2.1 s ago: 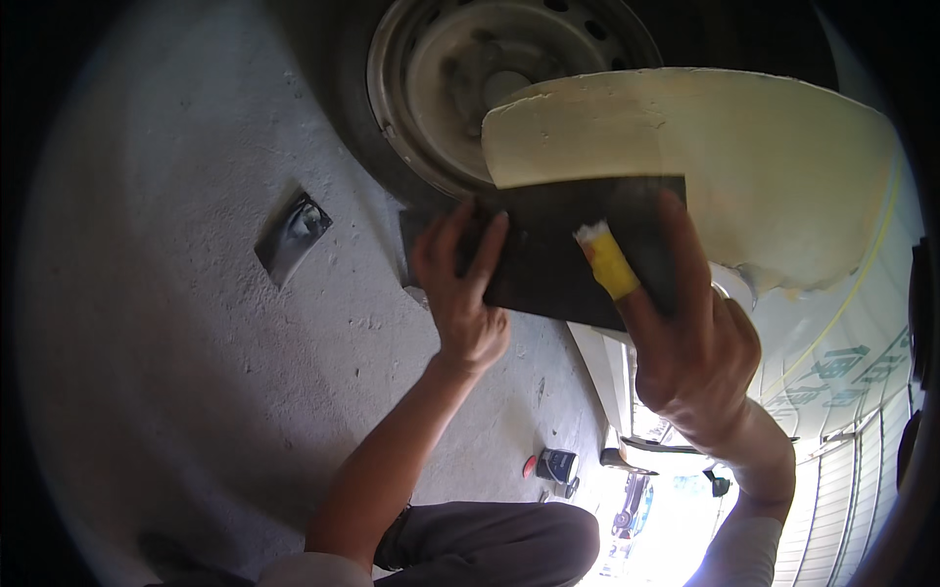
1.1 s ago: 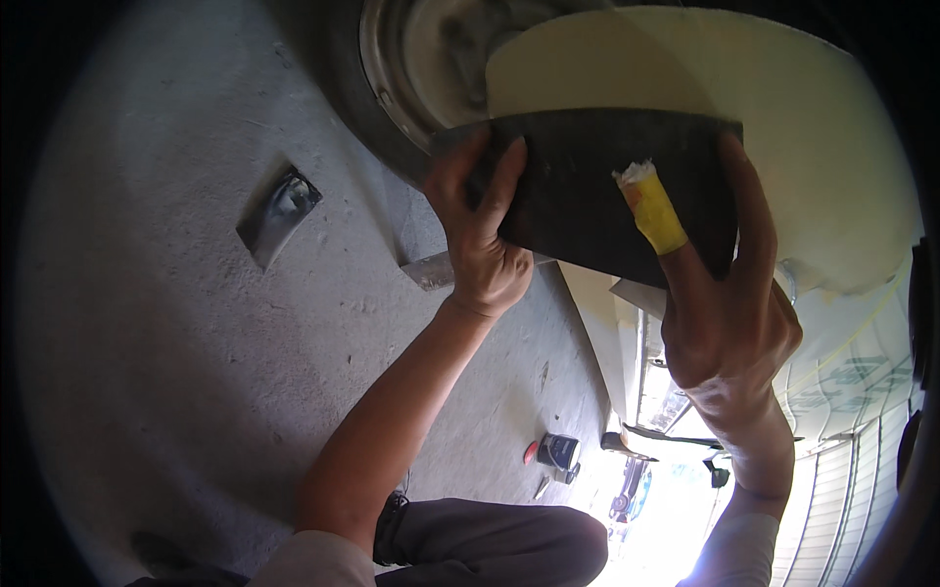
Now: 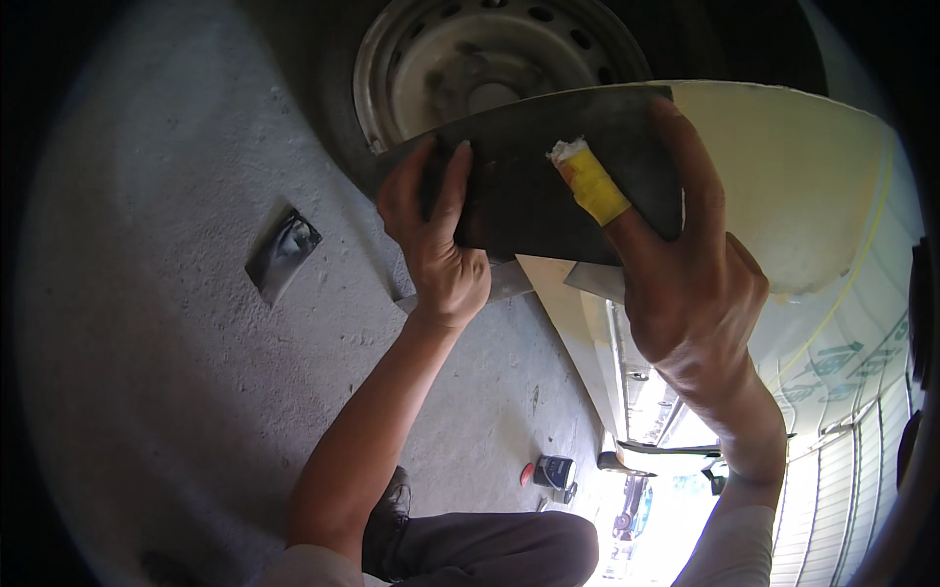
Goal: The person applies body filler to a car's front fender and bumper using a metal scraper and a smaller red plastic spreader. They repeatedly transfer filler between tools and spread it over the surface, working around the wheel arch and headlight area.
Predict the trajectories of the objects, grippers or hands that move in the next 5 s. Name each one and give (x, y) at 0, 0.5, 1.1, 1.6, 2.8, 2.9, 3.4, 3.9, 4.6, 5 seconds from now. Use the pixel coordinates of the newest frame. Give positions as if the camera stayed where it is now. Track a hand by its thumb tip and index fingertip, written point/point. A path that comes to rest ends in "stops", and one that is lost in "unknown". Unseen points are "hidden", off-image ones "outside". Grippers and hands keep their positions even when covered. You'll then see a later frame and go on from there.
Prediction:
long wide metal scraper blade: (536, 179) (556, 190) (577, 265) (556, 279) (580, 250) (583, 263) (573, 318) (550, 182) (572, 203) (584, 270)
small gray metal putty scraper: (598, 280) (602, 288) (609, 338) hidden (614, 333) (616, 343) (618, 388) (607, 287) (612, 298) (618, 347)
left hand: (469, 210)/(468, 146) (512, 213)/(488, 160) (541, 269)/(524, 228) (524, 302)/(499, 245) (538, 261)/(521, 214) (540, 272)/(527, 227) (540, 325)/(535, 284) (495, 211)/(476, 153) (528, 233)/(498, 174) (550, 284)/(527, 233)
right hand: (613, 212)/(601, 174) (631, 218)/(605, 187) (651, 282)/(625, 263) (625, 309)/(618, 285) (654, 271)/(636, 248) (655, 285)/(638, 263) (638, 342)/(631, 325) (614, 220)/(617, 186) (656, 221)/(628, 197) (659, 292)/(642, 271)

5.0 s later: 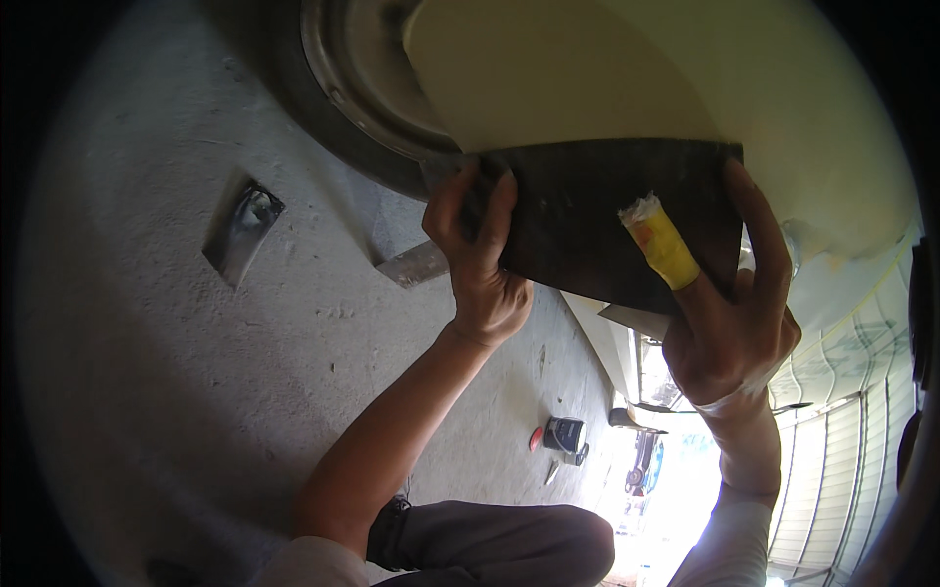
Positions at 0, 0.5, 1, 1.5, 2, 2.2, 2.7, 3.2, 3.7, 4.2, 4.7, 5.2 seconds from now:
long wide metal scraper blade: (587, 217) (597, 262) (407, 363) (217, 486) (217, 501) (234, 508) (246, 470) (229, 432) (348, 532) (521, 567) (534, 526) (475, 490)
small gray metal putty scraper: (636, 320) (640, 355) (546, 454) (390, 430) (575, 385) (400, 405) (451, 336) (333, 390) (569, 415) (551, 539) (534, 556) (455, 534)
left hand: (546, 237)/(511, 173) (554, 266)/(534, 211) (368, 402)/(369, 373) (180, 443)/(197, 379) (181, 461)/(213, 412) (193, 471)/(227, 420) (222, 447)/(241, 394) (207, 399)/(231, 357) (361, 507)/(344, 423) (568, 547)/(546, 497) (574, 511)/(567, 470) (516, 470)/(504, 433)
right hand: (689, 246)/(666, 217) (683, 296)/(672, 267) (557, 410)/(560, 402) (448, 440)/(426, 431) (591, 452)/(597, 450) (438, 444)/(407, 440) (475, 330)/(458, 297) (347, 380)/(338, 356) (589, 413)/(584, 400) (565, 538)/(561, 533) (556, 555)/(546, 539) (458, 546)/(465, 528)

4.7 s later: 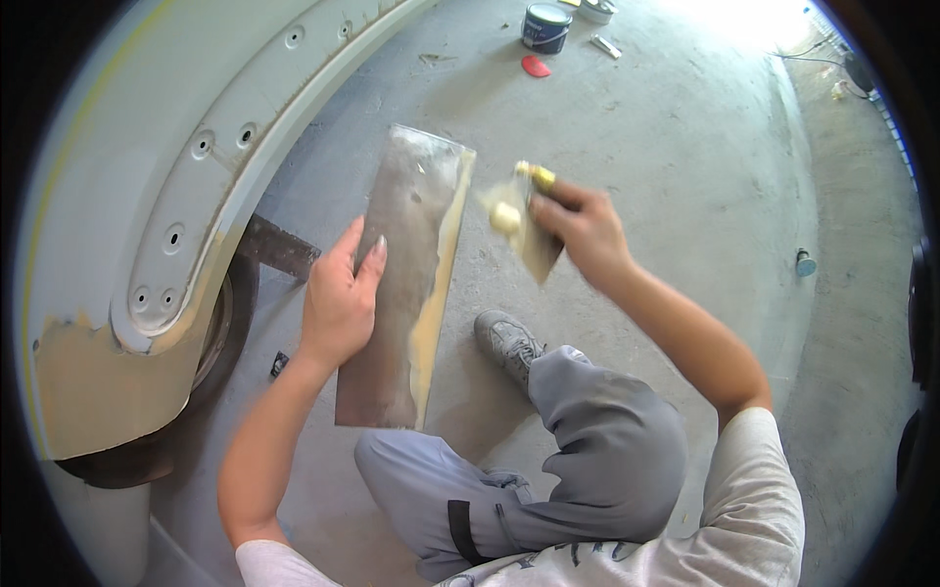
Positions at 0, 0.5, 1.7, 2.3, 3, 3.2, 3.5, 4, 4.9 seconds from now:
long wide metal scraper blade: (402, 279) (411, 266) (407, 283) (404, 258) (264, 470) (257, 507) (238, 484) (206, 416) (206, 414)
small gray metal putty scraper: (523, 227) (440, 312) (437, 335) (389, 343) (333, 325) (320, 338) (322, 342) (326, 328) (294, 354)
left hand: (387, 241)/(371, 216) (381, 252)/(367, 240) (396, 290)/(416, 282) (404, 279)/(422, 270) (276, 491)/(282, 470) (263, 530)/(270, 507) (243, 504)/(253, 481) (204, 418)/(219, 397) (308, 363)/(305, 369)
right hand: (531, 202)/(523, 192) (465, 306)/(452, 291) (455, 308)/(432, 279) (415, 313)/(396, 283) (346, 303)/(330, 301) (331, 318)/(317, 313) (328, 325)/(317, 317) (323, 315)/(308, 300) (293, 341)/(285, 328)

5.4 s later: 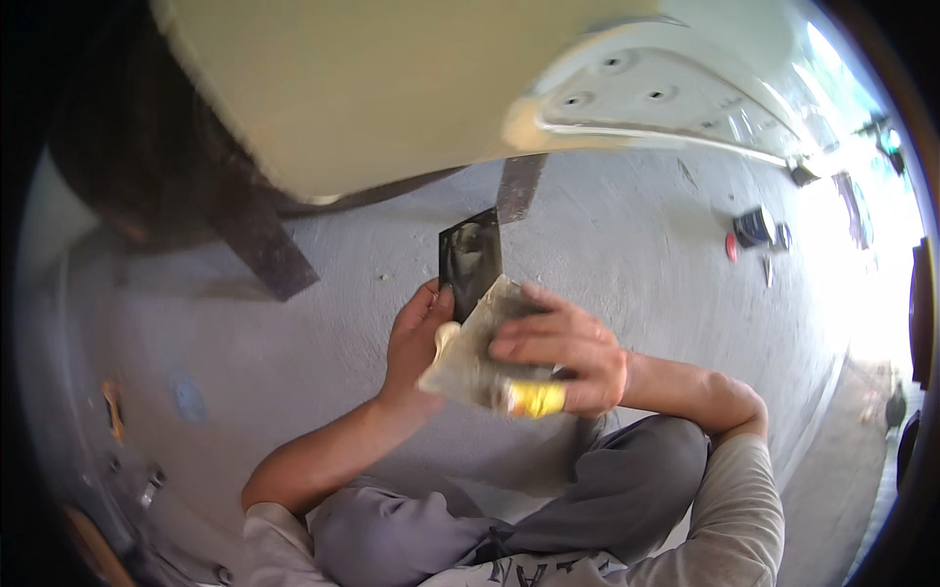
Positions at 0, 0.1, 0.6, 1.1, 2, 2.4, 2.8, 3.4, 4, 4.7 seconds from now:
small gray metal putty scraper: (477, 349) (498, 353) (656, 489) (678, 421) (644, 455) hidden hidden (436, 150) (308, 340) (391, 244)
small black scraper: (470, 264) (515, 246) (681, 515) (664, 475) (534, 455) (323, 428) (318, 429) (290, 428) (195, 323) (221, 317)
left hand: (441, 290)/(464, 283) (459, 278)/(492, 276) (612, 449)/(623, 438) (612, 425)/(621, 422) (510, 388)/(552, 383) (354, 367)/(387, 380) (347, 369)/(382, 380) (307, 367)/(341, 364) (234, 288)/(257, 282) (235, 287)/(263, 276)
right hand: (535, 390)/(516, 378) (542, 411)/(524, 395) (638, 544)/(644, 531) (666, 432)/(663, 397) (668, 469)/(692, 432) unknown

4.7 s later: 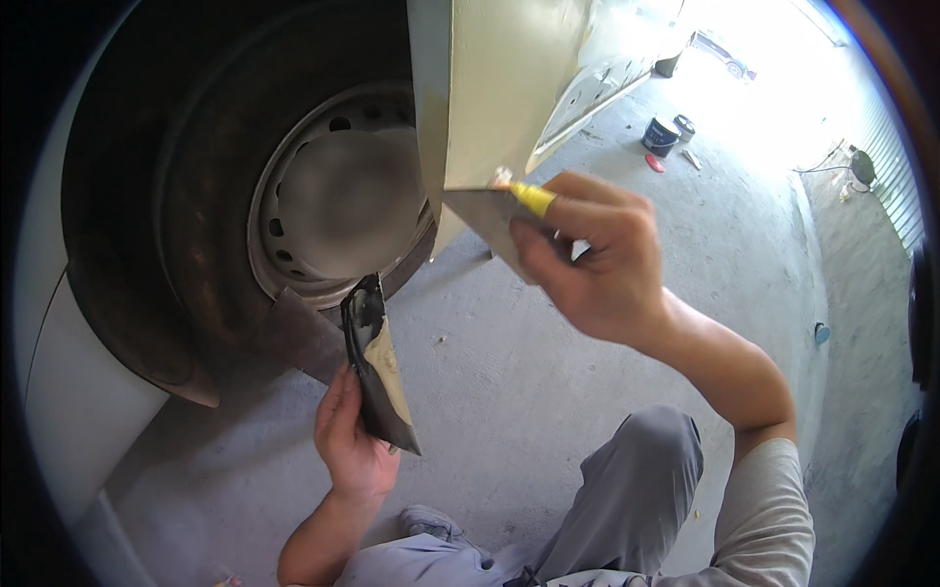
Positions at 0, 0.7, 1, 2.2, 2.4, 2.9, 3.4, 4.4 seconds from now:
small gray metal putty scraper: (499, 225) (508, 184) (443, 331) (474, 322) (533, 262) (479, 246) (431, 375) (391, 319)
small black scraper: (378, 364) (373, 363) (371, 369) (368, 370) (390, 376) (385, 383) (372, 382) (371, 393)
left hand: (343, 374)/(362, 354) (354, 377)/(372, 345) (357, 379)/(375, 353) (354, 380)/(371, 343) (352, 389)/(367, 362) (344, 396)/(356, 368) (347, 397)/(363, 371) (347, 394)/(358, 376)
right hand: (527, 228)/(526, 221) (550, 198)/(544, 180) (492, 354)/(493, 344) (514, 353)/(507, 339) (556, 283)/(571, 272) (505, 264)/(511, 255) (467, 406)/(467, 398) (447, 357)/(454, 345)

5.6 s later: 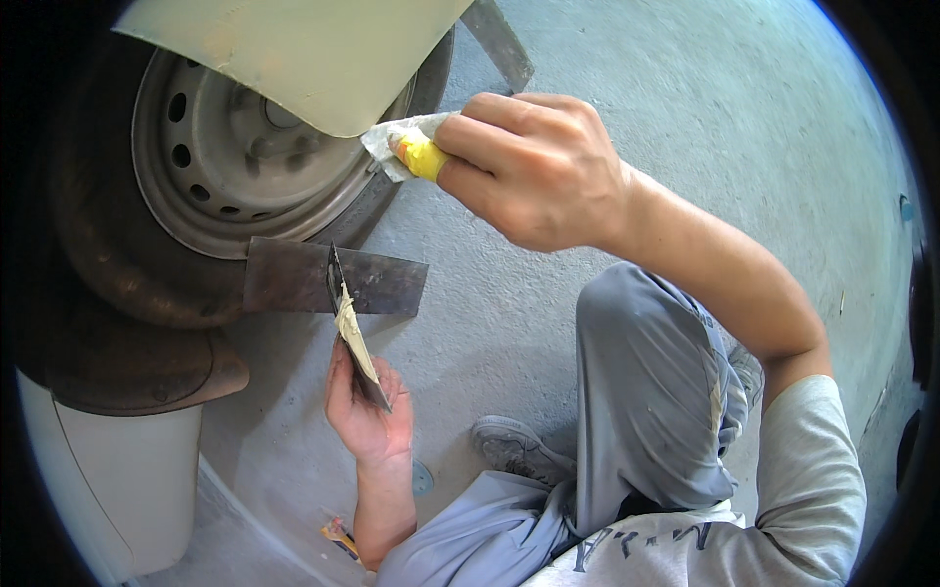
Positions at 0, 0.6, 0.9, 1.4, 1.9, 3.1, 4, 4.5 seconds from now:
small gray metal putty scraper: (404, 144) (430, 205) (540, 223) (553, 186) (534, 100) (568, 237) (506, 249) (640, 167)
small black scraper: (354, 330) (415, 271) (429, 264) (484, 243) (451, 266) (480, 222) (492, 178) (560, 218)
left hand: (335, 352)/(346, 316) (385, 282)/(400, 265) (410, 274)/(430, 253) (434, 242)/(452, 222) (431, 284)/(443, 263) (451, 238)/(470, 213) (462, 217)/(489, 208) (525, 220)/(544, 204)
right hand: (453, 183)/(452, 163) (512, 213)/(501, 198) (568, 252)/(554, 242) (614, 211)/(601, 179) (552, 76)/(540, 83) (572, 188)/(552, 186) (572, 318)/(535, 313) (685, 219)/(659, 214)

